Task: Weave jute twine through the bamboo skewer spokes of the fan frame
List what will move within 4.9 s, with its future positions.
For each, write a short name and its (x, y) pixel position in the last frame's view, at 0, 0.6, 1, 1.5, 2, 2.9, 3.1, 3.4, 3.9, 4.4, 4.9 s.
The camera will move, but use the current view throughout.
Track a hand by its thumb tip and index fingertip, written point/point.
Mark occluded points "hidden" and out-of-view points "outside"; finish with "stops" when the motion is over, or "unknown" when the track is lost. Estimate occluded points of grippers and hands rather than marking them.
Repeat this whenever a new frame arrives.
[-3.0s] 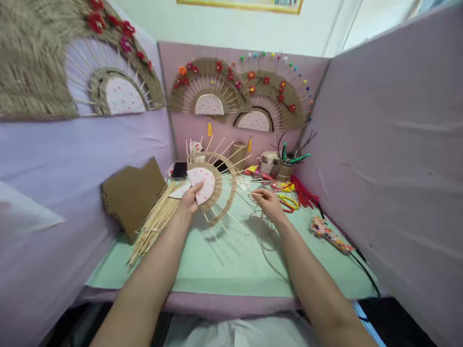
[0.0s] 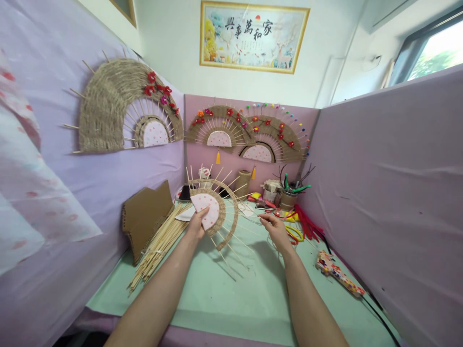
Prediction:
fan frame with bamboo spokes and pink center: (216, 207) (214, 206) (220, 210) (221, 212) (226, 208) (212, 198) (211, 197) (211, 197) (216, 200) (215, 199) (209, 196)
strand of jute twine: (266, 234) (265, 231) (250, 229) (250, 219) (257, 223) (265, 219) (265, 219) (267, 224) (256, 227) (253, 232) (260, 231)
left hand: (210, 209)/(210, 203) (209, 207)/(209, 202) (214, 209)/(215, 205) (215, 211)/(218, 207) (226, 217)/(234, 217) (215, 210)/(217, 205) (215, 210)/(216, 205) (215, 209)/(216, 205) (219, 211)/(221, 206) (219, 210)/(221, 206) (213, 207)/(214, 202)
right hand: (261, 218)/(259, 216) (261, 217)/(257, 215) (248, 227)/(245, 228) (249, 221)/(245, 212) (255, 218)/(250, 211) (266, 214)/(263, 216) (266, 214)/(264, 217) (266, 219)/(264, 220) (258, 224)/(255, 226) (253, 229)/(250, 234) (259, 229)/(256, 226)

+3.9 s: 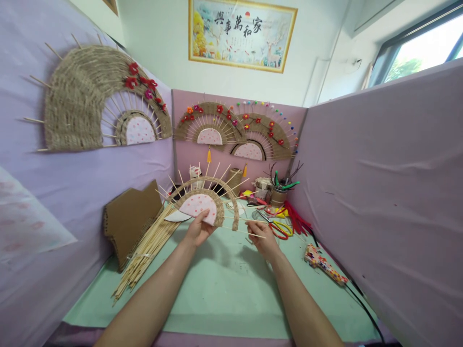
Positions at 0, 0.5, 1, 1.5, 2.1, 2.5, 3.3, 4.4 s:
fan frame with bamboo spokes and pink center: (207, 200) (206, 199) (199, 196) (201, 198) (204, 197) (222, 199) (220, 207) (216, 210)
strand of jute twine: (247, 225) (244, 230) (251, 229) (256, 230) (263, 245) (252, 233) (247, 245) (267, 253)
left hand: (210, 211)/(212, 205) (210, 210)/(212, 205) (204, 207)/(205, 202) (206, 208)/(206, 204) (210, 209)/(211, 204) (232, 211)/(237, 206) (223, 226)/(230, 222) (222, 228)/(232, 221)
right hand: (250, 222)/(246, 224) (244, 227)/(242, 232) (251, 227)/(248, 224) (257, 230)/(253, 227) (239, 239)/(235, 239) (249, 232)/(245, 230) (243, 245)/(240, 248) (271, 240)/(269, 240)

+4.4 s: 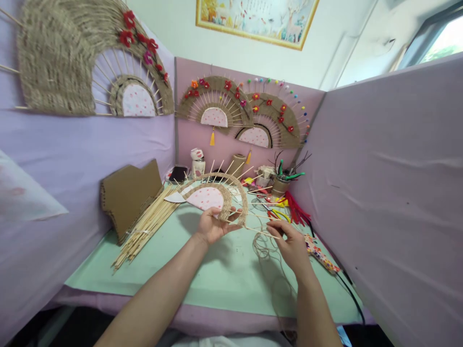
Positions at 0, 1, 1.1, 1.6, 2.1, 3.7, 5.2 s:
fan frame with bamboo spokes and pink center: (216, 194) (219, 192) (220, 192) (228, 199) (227, 206) (237, 211) (235, 201)
strand of jute twine: (265, 239) (270, 240) (267, 239) (265, 249) (260, 244) (264, 251) (292, 243)
left hand: (221, 211)/(232, 206) (224, 214)/(235, 209) (225, 215)/(235, 209) (232, 224)/(250, 222) (237, 225)/(253, 226) (240, 235)/(259, 234) (235, 235)/(252, 234)
right hand: (270, 227)/(268, 227) (279, 225)/(279, 225) (270, 225)/(271, 227) (256, 221)/(255, 222) (253, 226)/(254, 226) (257, 232)/(260, 227) (300, 230)/(298, 227)

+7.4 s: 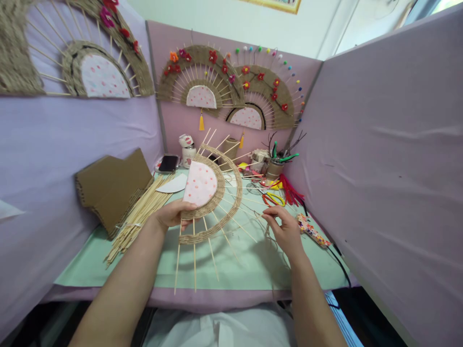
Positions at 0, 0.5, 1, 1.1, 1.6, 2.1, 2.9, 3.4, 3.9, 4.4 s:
fan frame with bamboo spokes and pink center: (214, 188) (225, 197) (227, 197) (227, 199) (217, 199) (218, 202) (225, 210) (222, 211) (223, 214) (224, 215)
strand of jute twine: (265, 226) (257, 219) (258, 216) (258, 216) (265, 218) (280, 227) (267, 217) (276, 213) (288, 225) (286, 225)
left hand: (197, 207)/(203, 212) (206, 216)/(218, 223) (212, 207)/(217, 207) (210, 207)/(214, 207) (203, 201)/(204, 204) (202, 204)/(204, 207) (204, 218)/(212, 214) (201, 215)/(216, 205) (201, 217)/(217, 207) (201, 219)/(217, 208)
right hand: (266, 214)/(264, 215) (255, 208)/(254, 211) (258, 207)/(258, 211) (258, 208)/(257, 212) (268, 209)/(269, 211) (279, 209)/(278, 209) (265, 208)/(263, 210) (276, 207)/(274, 205) (295, 206)/(294, 206) (293, 204)/(290, 203)

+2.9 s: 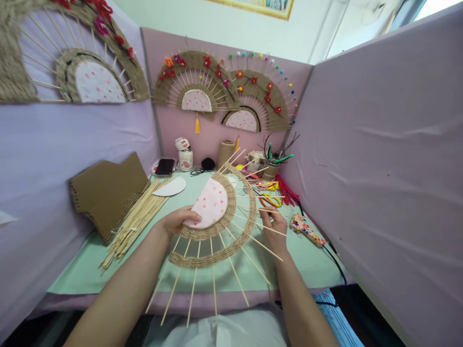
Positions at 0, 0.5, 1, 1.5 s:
strand of jute twine: (263, 218) (271, 213) (283, 225) (281, 225)
left hand: (201, 220)/(208, 216) (198, 218)/(212, 208) stops
right hand: (261, 209)/(259, 211) (271, 208)/(269, 206) (290, 207)/(288, 206) (287, 204)/(285, 204)

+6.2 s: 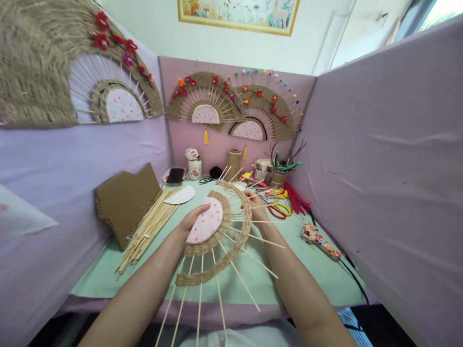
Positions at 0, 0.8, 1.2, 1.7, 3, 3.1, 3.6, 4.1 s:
fan frame with bamboo spokes and pink center: (218, 228) (219, 234) (219, 236) (219, 237) (226, 239) (221, 238) (221, 246) (222, 251)
strand of jute twine: hidden (259, 196) (261, 198) (263, 198) (242, 203) (243, 202) (254, 197) (259, 197)
left hand: (211, 208)/(219, 211) (213, 212)/(220, 217) (215, 215)/(220, 220) (216, 216)/(220, 222) (219, 211)/(226, 219) (218, 208)/(227, 221) (224, 216)/(227, 224) (226, 220)/(227, 227)

